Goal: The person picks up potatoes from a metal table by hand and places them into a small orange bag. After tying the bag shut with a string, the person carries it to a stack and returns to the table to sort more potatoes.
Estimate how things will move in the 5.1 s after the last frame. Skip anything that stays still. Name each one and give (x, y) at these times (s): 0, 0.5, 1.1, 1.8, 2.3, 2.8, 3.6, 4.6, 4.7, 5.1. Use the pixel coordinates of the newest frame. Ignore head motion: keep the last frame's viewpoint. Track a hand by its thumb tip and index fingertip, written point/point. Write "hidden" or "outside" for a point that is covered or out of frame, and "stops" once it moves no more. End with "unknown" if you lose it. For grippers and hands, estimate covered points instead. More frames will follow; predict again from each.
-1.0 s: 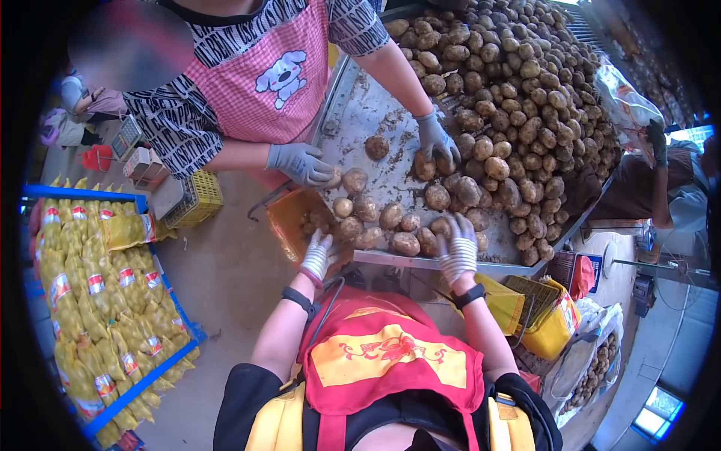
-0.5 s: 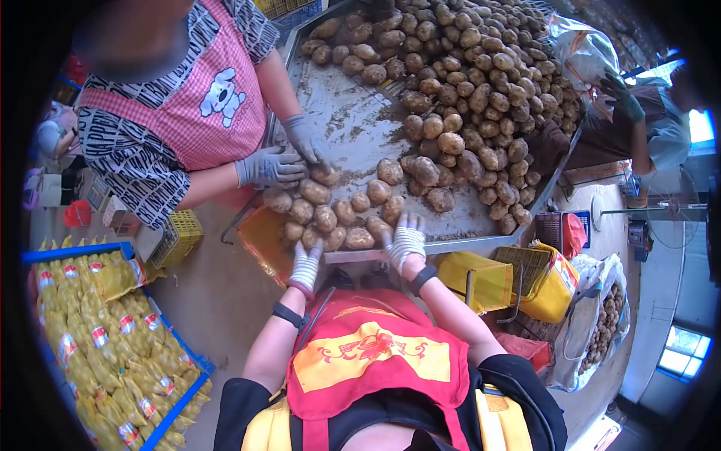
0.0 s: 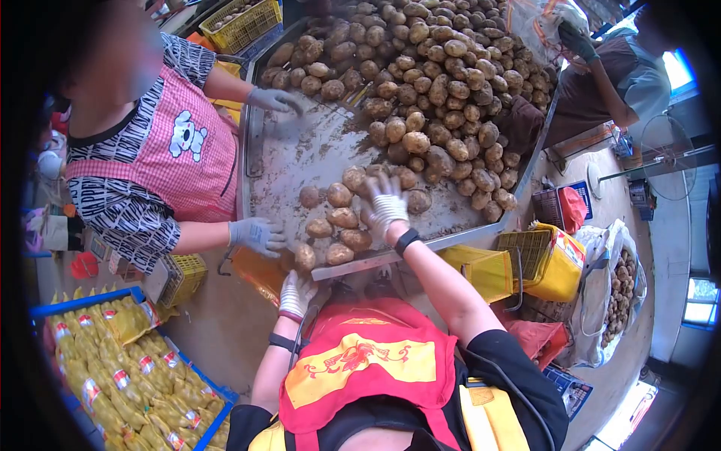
round light-brown potato: hidden hidden (334, 226) (334, 226) (334, 226) (329, 243) hidden (409, 282) (408, 280) (406, 270)
large dark muddy potato: hidden hidden (389, 185) (372, 201) (372, 201) (372, 201) (372, 201) (372, 201) (372, 201) (380, 207)
small bunch of brown potatoes: (340, 236) (340, 236) (340, 236) (289, 259) hidden hidden hidden hidden hidden hidden
left hand: (291, 269)/(300, 269) (295, 276)/(292, 273) (297, 271)/(288, 265) (273, 271)/(289, 267) (282, 270)/(289, 267) (328, 249)/(320, 224) (338, 246)/(339, 245) (367, 176)/(367, 150) (369, 172)/(366, 148) (377, 213)/(377, 188)
right hand: (365, 206)/(370, 180) (393, 167)/(396, 146) (390, 207)/(403, 187) (326, 260)/(327, 241) (344, 220)/(336, 192) (344, 229)/(312, 242) (348, 243)/(322, 251) (417, 259)/(399, 267) (414, 258)/(396, 266) (420, 245)/(391, 236)

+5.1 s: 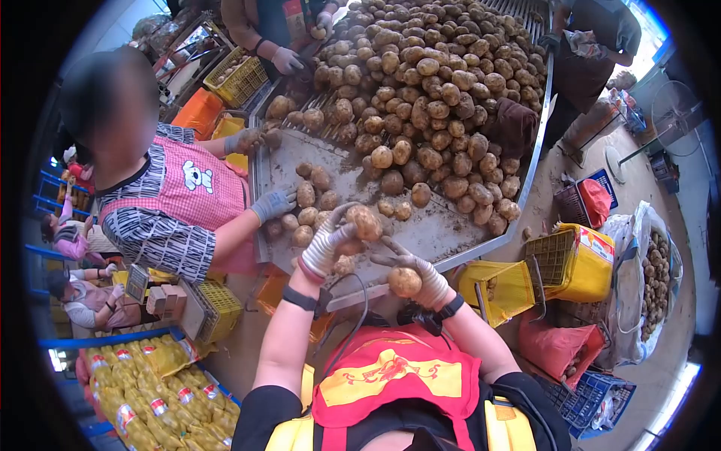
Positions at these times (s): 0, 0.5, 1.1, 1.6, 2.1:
round light-brown potato: (404, 282) (370, 278) hidden hidden (396, 291)
large dark muddy potato: (363, 222) (339, 274) (352, 281) (349, 301) (364, 275)
left hand: (356, 226)/(360, 207) (340, 295)/(326, 254) (344, 280)/(356, 267) (323, 290)/(347, 278) (350, 294)/(332, 271)
right hand: (404, 253)/(382, 249) (348, 298)/(344, 255) (362, 304)/(357, 264) (354, 328)/(348, 287) (393, 262)/(359, 275)

